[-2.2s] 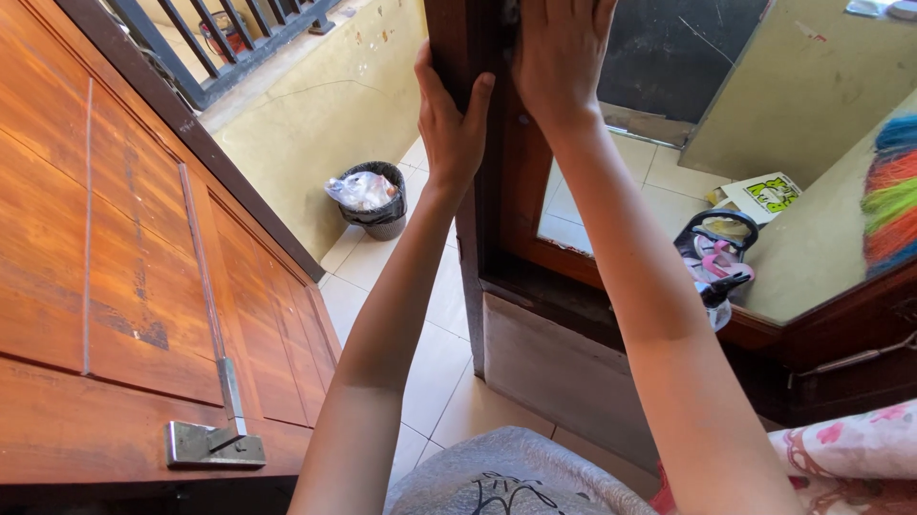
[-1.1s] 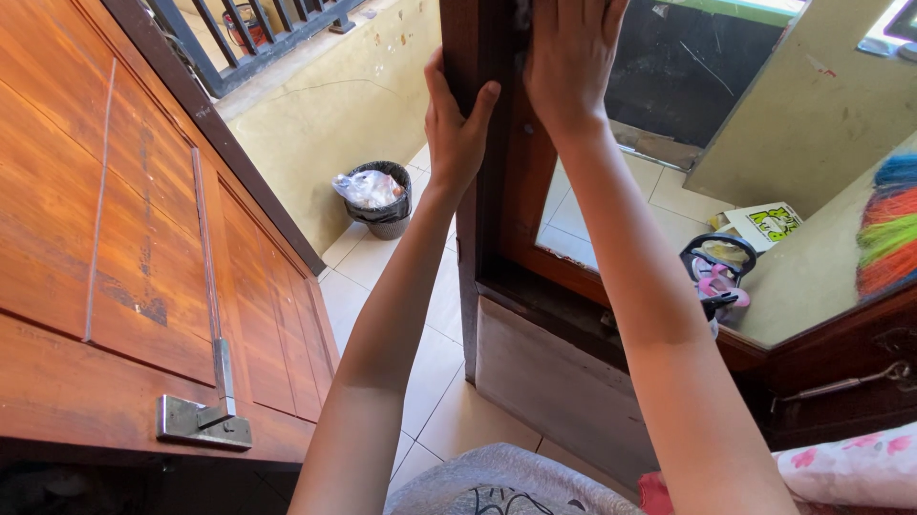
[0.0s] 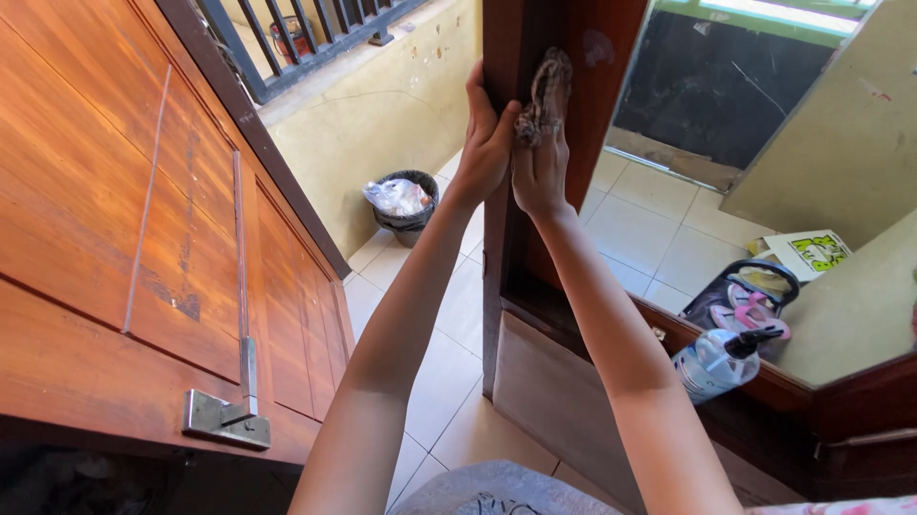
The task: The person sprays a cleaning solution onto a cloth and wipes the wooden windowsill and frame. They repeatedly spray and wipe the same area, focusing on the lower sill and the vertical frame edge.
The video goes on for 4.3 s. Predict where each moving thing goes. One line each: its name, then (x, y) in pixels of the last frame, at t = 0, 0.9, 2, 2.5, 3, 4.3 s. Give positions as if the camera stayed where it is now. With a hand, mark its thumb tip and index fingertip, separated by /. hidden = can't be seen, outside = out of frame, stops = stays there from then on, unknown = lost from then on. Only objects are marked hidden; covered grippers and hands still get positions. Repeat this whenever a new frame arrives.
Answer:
grey-brown cleaning cloth: (545, 94) (548, 4) (547, 16) (545, 66) hidden hidden
right hand: (526, 132)/(545, 89) (531, 35)/outside (530, 48)/outside (521, 106)/(547, 53) unknown

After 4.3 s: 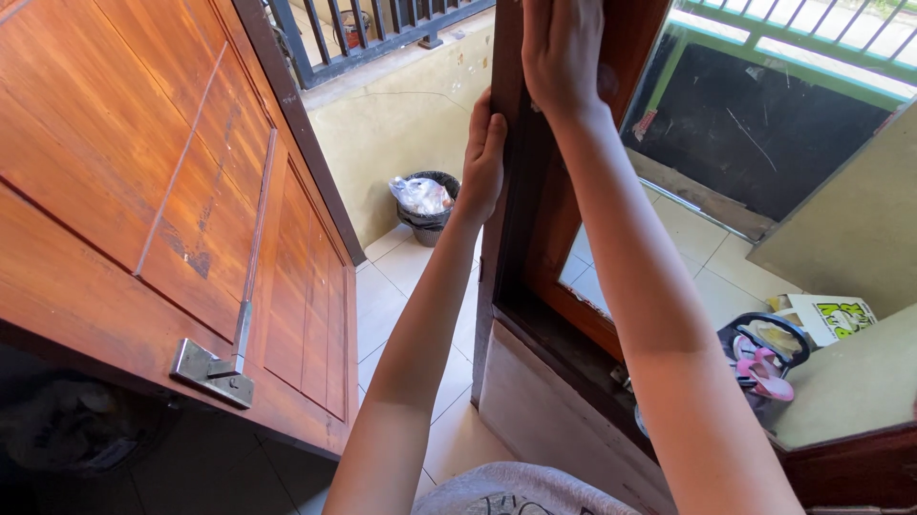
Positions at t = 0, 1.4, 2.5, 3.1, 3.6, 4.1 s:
grey-brown cleaning cloth: hidden (496, 26) hidden (486, 49) (484, 75) (507, 127)
left hand: (498, 118)/(499, 87) (464, 126)/(495, 96) (460, 131)/(496, 105) (456, 133)/(495, 104) (453, 148)/(492, 121) (450, 160)/(489, 143)
right hand: outside/(535, 2) (499, 41)/(501, 10) unknown

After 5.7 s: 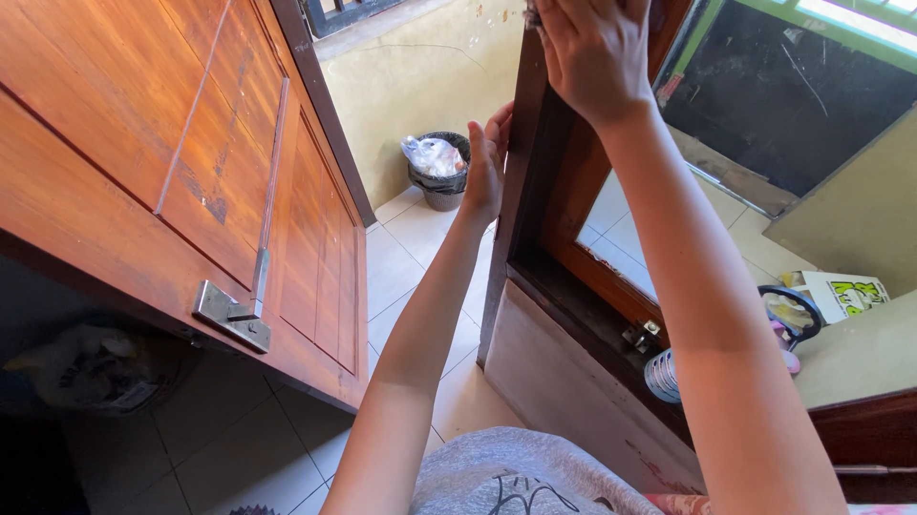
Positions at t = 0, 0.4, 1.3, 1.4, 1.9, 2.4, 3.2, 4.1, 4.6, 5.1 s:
grey-brown cleaning cloth: hidden (537, 90) (524, 34) (522, 27) (531, 121) (573, 28) (559, 74) (550, 117) (588, 28) (571, 74)

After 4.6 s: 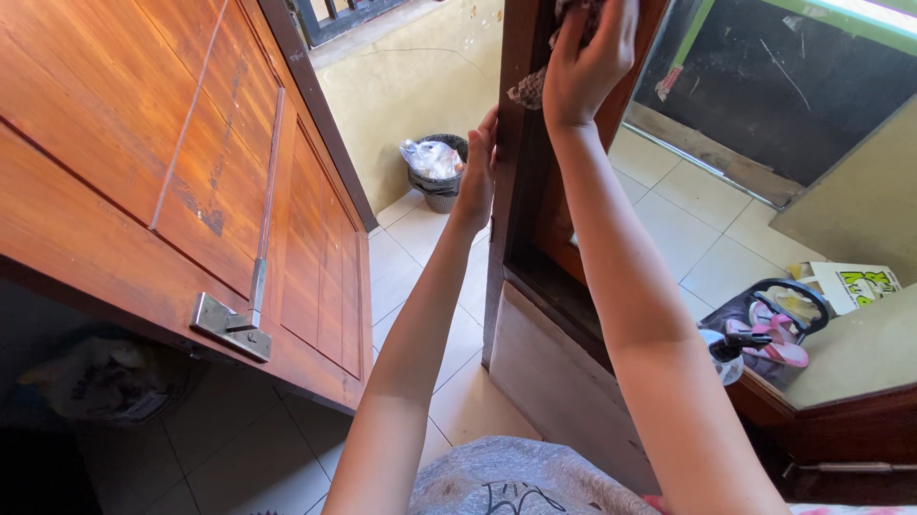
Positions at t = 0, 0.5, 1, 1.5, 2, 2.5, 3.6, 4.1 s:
grey-brown cleaning cloth: (565, 31) (553, 77) (568, 46) (566, 55) (571, 84) hidden hidden (592, 111)
right hand: (588, 2)/outside (541, 105)/(566, 69) (579, 44)/(604, 11) (564, 83)/(574, 49) (582, 99)/(583, 71) (623, 36)/outside unknown

